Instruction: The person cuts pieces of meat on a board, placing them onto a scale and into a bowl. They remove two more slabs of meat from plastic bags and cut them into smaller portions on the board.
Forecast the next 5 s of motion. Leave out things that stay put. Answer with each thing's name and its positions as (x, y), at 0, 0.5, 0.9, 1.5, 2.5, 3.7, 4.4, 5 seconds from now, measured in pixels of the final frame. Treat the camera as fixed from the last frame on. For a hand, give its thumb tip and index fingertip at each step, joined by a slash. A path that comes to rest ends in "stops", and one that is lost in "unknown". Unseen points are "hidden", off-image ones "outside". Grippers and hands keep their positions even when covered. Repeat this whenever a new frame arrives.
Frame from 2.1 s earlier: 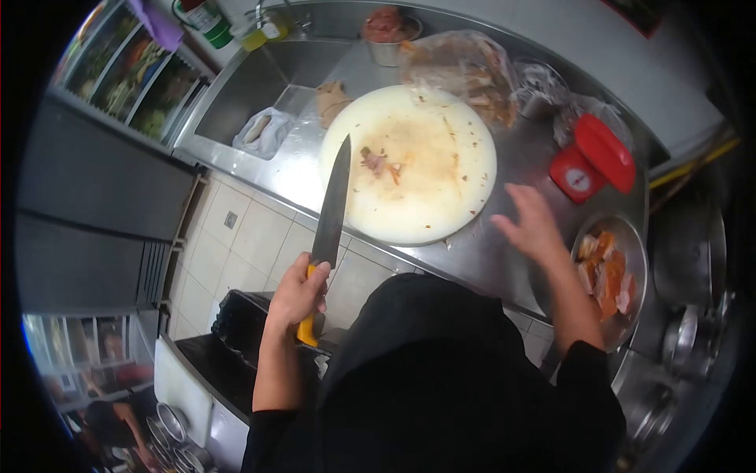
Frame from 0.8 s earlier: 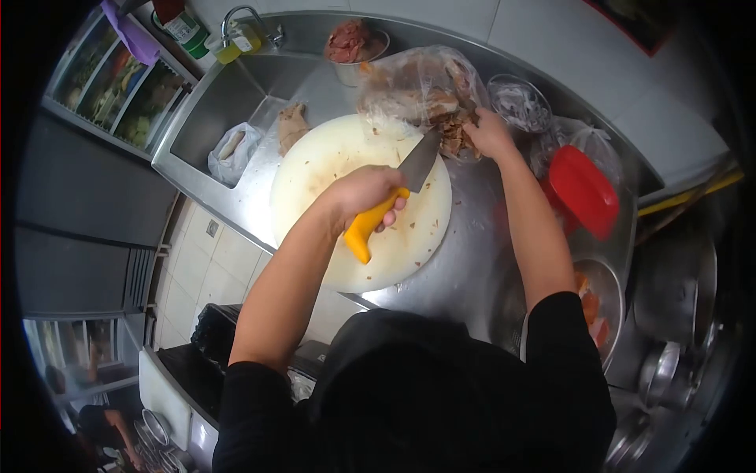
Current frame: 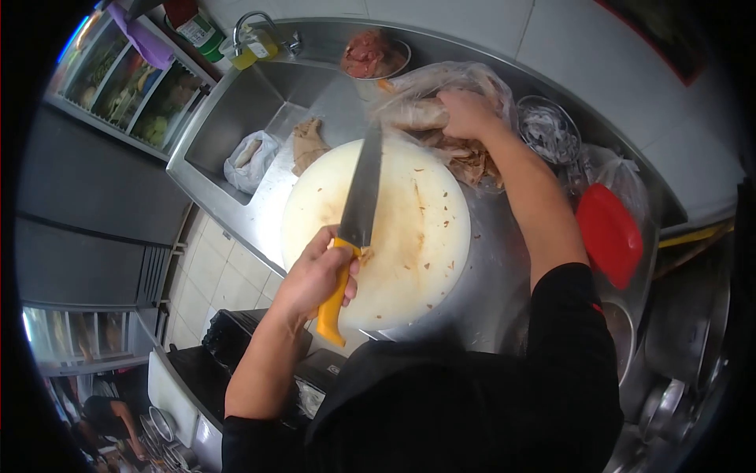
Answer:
large knife with yellow handle: (356, 227) (383, 217) (386, 232) (241, 320) (296, 338) (307, 346) (331, 338) (361, 310)
slab of cured meat: (425, 109) (418, 107) (426, 119) (377, 191) (368, 210) (368, 213) (377, 211) (378, 208)
clear plastic meat wrapper: (428, 106) (419, 102) (420, 107) (380, 189) (370, 206) (360, 228) (368, 232) (369, 232)
left hand: (350, 252)/(356, 237) (386, 231)/(389, 222) (393, 256)/(393, 236) (248, 363)/(245, 340) (291, 387)/(283, 363) (307, 384)/(298, 365) (333, 373)/(322, 352) (369, 355)/(360, 327)
right hand: (448, 125)/(443, 100) (437, 112)/(433, 92) (437, 100)/(439, 74) (429, 174)/(449, 152) (421, 175)/(426, 162) (386, 254)/(385, 246) (385, 257)/(384, 251) (386, 268)/(383, 266)

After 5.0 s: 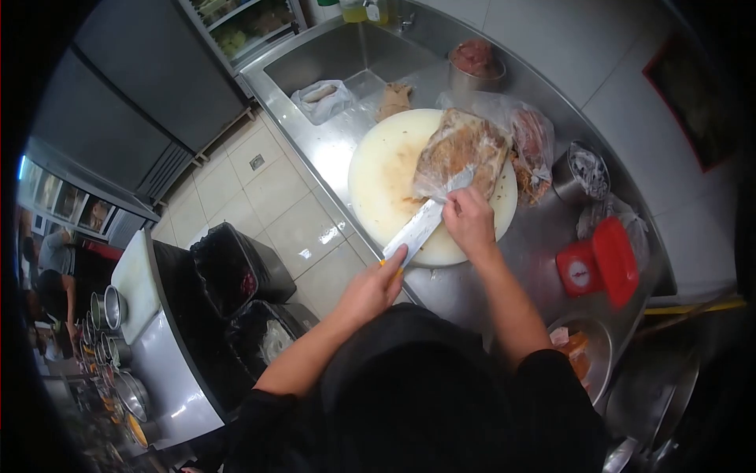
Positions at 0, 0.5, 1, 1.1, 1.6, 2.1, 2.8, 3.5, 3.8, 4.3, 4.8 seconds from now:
large knife with yellow handle: (413, 233) (431, 198) (432, 169) (432, 180) (406, 163) (407, 192) (384, 213) (332, 230) (355, 235) (364, 241) (362, 249)
slab of cured meat: (462, 156) (463, 152) (459, 150) (455, 149) (446, 156) (439, 160) (448, 158) stops
clear plastic meat wrapper: (458, 163) (466, 157) (466, 153) (466, 152) (461, 158) (469, 149) (480, 166) (502, 108) (511, 167) (492, 205) (452, 260)
left hand: (400, 280)/(406, 248) (419, 249)/(417, 218) (419, 213)/(420, 179) (414, 241)/(406, 201) (387, 218)/(393, 177) (380, 248)/(377, 211) (354, 272)/(350, 236) (313, 291)/(304, 257) (326, 295)/(321, 260) (344, 301)/(336, 266) (345, 304)/(337, 272)
right hand: (452, 203)/(451, 200) (451, 195)/(450, 192) (452, 185)/(453, 185) (451, 190)/(451, 189) (452, 191)/(451, 192) (461, 174)/(492, 149) (494, 154)/(492, 155) (547, 50)/(541, 51) (510, 130)/(529, 114) (490, 176)/(508, 158) (441, 241)/(430, 236)

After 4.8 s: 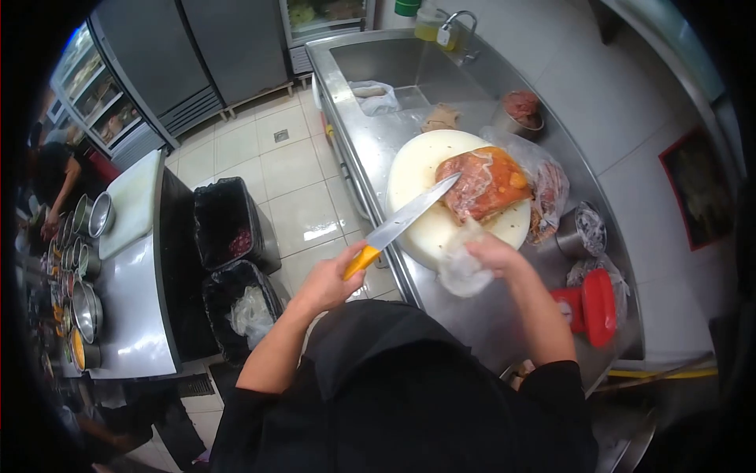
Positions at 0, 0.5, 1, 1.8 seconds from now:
large knife with yellow handle: (395, 227) (333, 224) (278, 275) (222, 362)
clear plastic meat wrapper: (464, 265) (475, 103) (386, 15) (201, 302)
left hand: (363, 273)/(363, 242) (315, 279)/(307, 249) (279, 317)/(270, 294) (236, 389)/(228, 377)
right hand: (460, 245)/(450, 238) (488, 73)/(469, 74) (419, 27)/(403, 13) (192, 294)/(194, 276)

